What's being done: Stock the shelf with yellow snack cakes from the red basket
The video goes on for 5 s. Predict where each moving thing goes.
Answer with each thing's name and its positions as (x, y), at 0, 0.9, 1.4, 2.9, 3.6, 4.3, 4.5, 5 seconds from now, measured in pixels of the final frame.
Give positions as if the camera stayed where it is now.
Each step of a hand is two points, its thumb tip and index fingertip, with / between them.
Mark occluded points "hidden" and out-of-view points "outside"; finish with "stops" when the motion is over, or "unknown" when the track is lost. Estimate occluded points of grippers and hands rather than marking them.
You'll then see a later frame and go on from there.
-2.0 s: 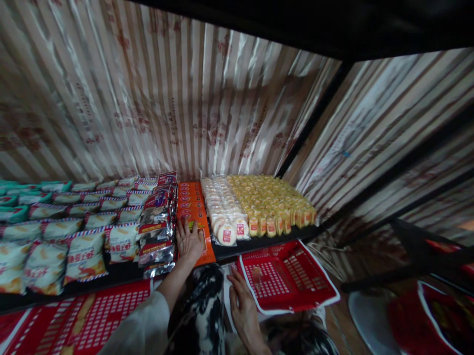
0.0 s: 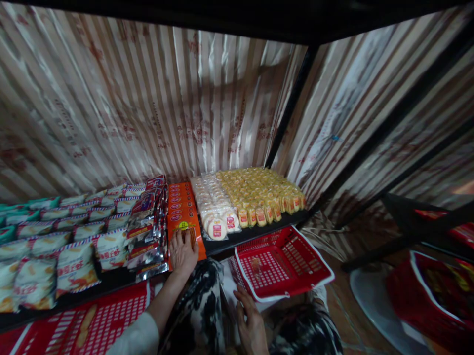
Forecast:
left hand: (193, 243)/(187, 230) (193, 244)/(187, 231) (214, 245)/(216, 234) (231, 299)/(230, 282) outside outside outside outside
right hand: (238, 301)/(232, 294) (245, 311)/(239, 304) (258, 272)/(251, 265) (258, 302)/(249, 295) (256, 337)/(245, 325) outside outside outside

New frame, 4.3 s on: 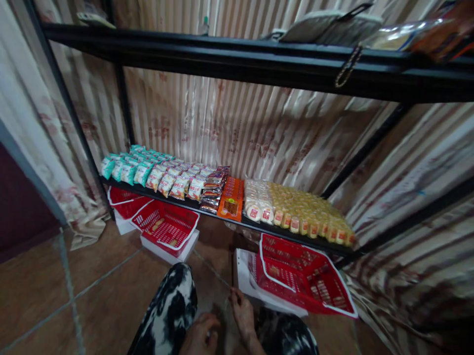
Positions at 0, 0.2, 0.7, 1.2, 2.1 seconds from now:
left hand: (212, 338)/(223, 330) (208, 332)/(220, 326) (178, 322)/(189, 317) (173, 311)/(183, 307) (172, 261)/(179, 263)
right hand: (234, 292)/(230, 291) (231, 290)/(227, 289) (206, 273)/(202, 273) (192, 269)/(189, 272) (201, 227)/(197, 230)

